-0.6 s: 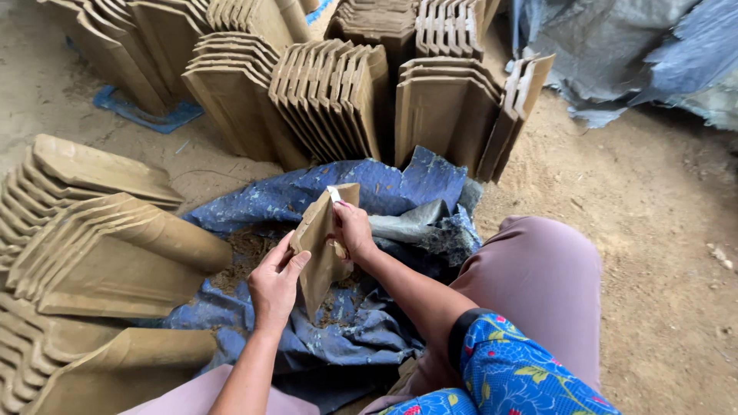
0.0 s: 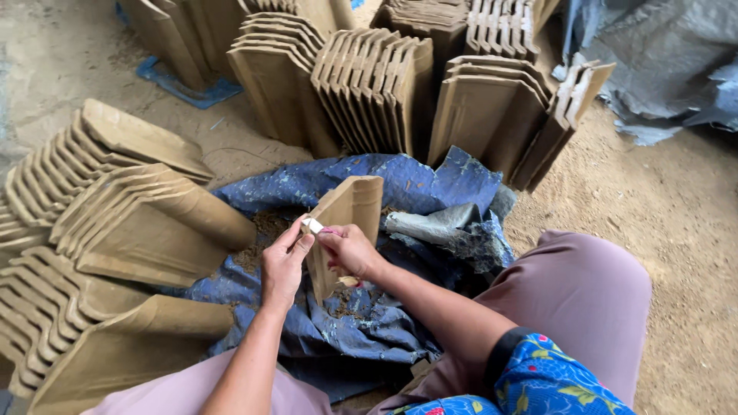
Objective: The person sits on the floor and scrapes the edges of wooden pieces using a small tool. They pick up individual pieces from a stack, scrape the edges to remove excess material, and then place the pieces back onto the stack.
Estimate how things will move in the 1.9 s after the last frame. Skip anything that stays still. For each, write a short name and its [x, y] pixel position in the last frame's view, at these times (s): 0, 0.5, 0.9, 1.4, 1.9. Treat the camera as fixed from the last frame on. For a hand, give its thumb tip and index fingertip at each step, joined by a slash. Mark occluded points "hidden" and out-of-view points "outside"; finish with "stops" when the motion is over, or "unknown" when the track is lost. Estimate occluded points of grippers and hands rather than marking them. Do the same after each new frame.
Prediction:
tan roof-tile-shaped piece: [345, 228] [341, 235] [347, 232] [331, 245] [331, 254]
small pink-handled scraping knife: [321, 228] [339, 214] [398, 191] [365, 223] [365, 233]
left hand: [312, 234]/[303, 216] [315, 237]/[308, 217] [317, 232]/[312, 213] [316, 238]/[317, 220] [339, 250]/[322, 233]
right hand: [320, 237]/[324, 246] [335, 231]/[335, 241] [390, 196]/[397, 199] [375, 240]/[377, 238] [376, 252]/[373, 248]

